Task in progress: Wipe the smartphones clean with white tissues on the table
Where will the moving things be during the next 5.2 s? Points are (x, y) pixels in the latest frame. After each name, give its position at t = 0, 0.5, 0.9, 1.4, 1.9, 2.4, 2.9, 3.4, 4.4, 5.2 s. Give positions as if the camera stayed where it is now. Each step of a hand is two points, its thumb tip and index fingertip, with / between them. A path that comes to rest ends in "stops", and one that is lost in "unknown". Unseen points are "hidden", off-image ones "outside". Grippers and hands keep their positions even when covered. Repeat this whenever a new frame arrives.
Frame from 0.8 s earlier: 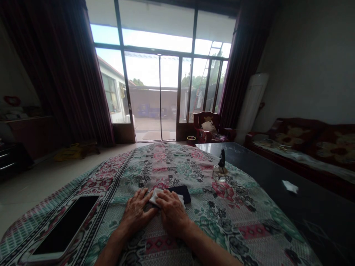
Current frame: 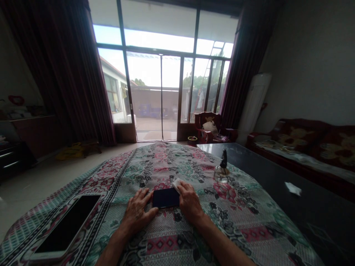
dark blue smartphone: (170, 197) (164, 199) (163, 199) (171, 196) (174, 192) (169, 198) (172, 196) (167, 199) (172, 196) (172, 196)
white tissue: (177, 184) (166, 187) (163, 187) (178, 183) (158, 199) (174, 189) (161, 191) (166, 188) (177, 184) (179, 184)
left hand: (153, 207)/(153, 192) (154, 209)/(152, 193) (155, 209)/(153, 194) (154, 209)/(153, 194) (151, 209)/(153, 194) (152, 209)/(153, 193) (152, 209)/(154, 194) (153, 208)/(153, 193) (156, 206)/(157, 201) (157, 206)/(158, 201)
right hand: (182, 194)/(175, 186) (170, 201)/(164, 191) (170, 201)/(162, 191) (184, 195)/(177, 185) (165, 213)/(156, 204) (181, 196)/(175, 194) (167, 206)/(160, 194) (172, 198)/(164, 191) (183, 195)/(176, 185) (184, 190)/(178, 188)

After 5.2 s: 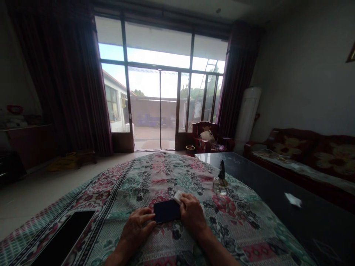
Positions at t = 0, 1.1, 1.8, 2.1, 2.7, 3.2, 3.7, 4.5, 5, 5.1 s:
dark blue smartphone: (171, 211) (173, 207) (169, 211) (174, 209) (172, 210) (168, 209) (170, 211) (177, 203) (172, 209) (172, 209)
white tissue: (178, 197) (163, 203) (175, 207) (162, 213) (182, 205) (171, 205) (174, 202) (166, 201) (178, 195) (180, 194)
right hand: (183, 204)/(177, 201) (164, 219)/(157, 209) (173, 224)/(169, 211) (160, 235)/(154, 221) (187, 214)/(180, 208) (168, 225)/(166, 208) (180, 218)/(171, 207) (170, 213)/(162, 206) (179, 205)/(175, 196) (182, 203)/(178, 194)

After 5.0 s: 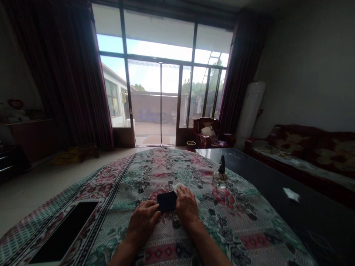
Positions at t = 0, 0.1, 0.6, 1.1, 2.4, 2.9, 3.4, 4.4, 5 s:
white tissue: (179, 188) (180, 187) (162, 194) (187, 187) (171, 187) (173, 184) (172, 185) (171, 182) (165, 182)
left hand: (157, 211)/(159, 206) (157, 211)/(159, 206) (157, 212)/(161, 208) (162, 212)/(161, 193) (162, 216)/(163, 198) (161, 214)/(163, 196) (163, 212)/(163, 196) stops
right hand: (179, 197)/(175, 189) (182, 195)/(179, 187) (167, 204)/(161, 202) (188, 193)/(183, 189) (176, 192)/(171, 191) (176, 188)/(171, 185) (176, 191)/(170, 188) (174, 187)/(169, 182) (167, 188)/(163, 186)

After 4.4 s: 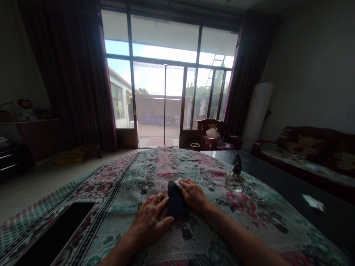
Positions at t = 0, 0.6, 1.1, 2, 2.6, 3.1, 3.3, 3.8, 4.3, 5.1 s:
white tissue: (178, 183) (171, 183) (176, 180) (176, 183) (181, 182) (164, 191) (175, 185) (164, 193) (176, 185) (177, 185)
left hand: (172, 218)/(170, 198) (171, 218)/(170, 199) (171, 216)/(170, 198) (171, 222)/(173, 208) (172, 222)/(175, 209) (174, 223)/(178, 212) (172, 223)/(174, 209) (172, 224)/(177, 213) (171, 220)/(174, 208) (172, 218)/(175, 210)
right hand: (182, 188)/(176, 183) (174, 190)/(169, 187) (181, 185)/(174, 182) (180, 186)/(175, 187) (184, 185)/(181, 189) (169, 196)/(166, 201) (179, 189)/(175, 193) (169, 197)/(166, 203) (181, 190)/(177, 193) (183, 190)/(180, 193)

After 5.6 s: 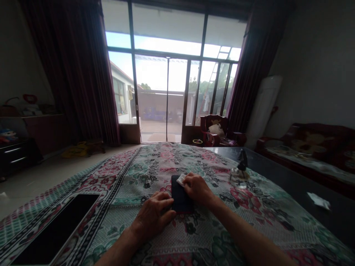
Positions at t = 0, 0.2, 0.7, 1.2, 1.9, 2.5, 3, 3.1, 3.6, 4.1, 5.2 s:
dark blue smartphone: (181, 194) (181, 194) (180, 197) (180, 195) (179, 193) (180, 194) (179, 194) (181, 194) (177, 194) (178, 192) (180, 185)
white tissue: (181, 180) (181, 180) (178, 186) (174, 189) (189, 215) (192, 202) (190, 205) (193, 201) (191, 208) (194, 209) (198, 219)
left hand: (174, 211)/(177, 205) (174, 212)/(177, 205) (174, 211)/(177, 207) (174, 211)/(176, 209) (173, 211)/(176, 209) (172, 211)/(176, 206) (172, 212)/(176, 207) (173, 212)/(176, 205) (171, 208)/(173, 205) (171, 206)/(168, 211) (169, 205)/(168, 211)
right hand: (186, 184)/(182, 187) (186, 184)/(183, 186) (182, 191)/(179, 194) (177, 193)/(176, 198) (178, 192)/(177, 196) (187, 182)/(186, 186) (181, 186)/(181, 189) (186, 181)/(185, 184) (181, 190)/(180, 193) (183, 191)/(180, 193) (181, 204)/(177, 209)

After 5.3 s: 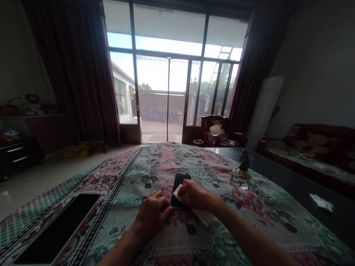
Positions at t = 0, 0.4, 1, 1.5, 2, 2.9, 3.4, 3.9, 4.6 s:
white tissue: (200, 214) (202, 213) (202, 207) (202, 212) (205, 211) (204, 214) (197, 206) (201, 204) (181, 184)
left hand: (171, 206)/(169, 212) (171, 206)/(170, 211) (171, 206)/(169, 211) (170, 208)/(173, 200) (170, 208)/(174, 199) (170, 208)/(175, 201) (170, 207)/(174, 200) stops
right hand: (184, 197)/(180, 201) (186, 197)/(182, 201) (188, 191)/(183, 194) (189, 206)/(181, 207) (190, 200)/(183, 202) (190, 206)/(183, 207) (186, 189)/(183, 192) (190, 193)/(186, 197) (185, 187)/(180, 190)

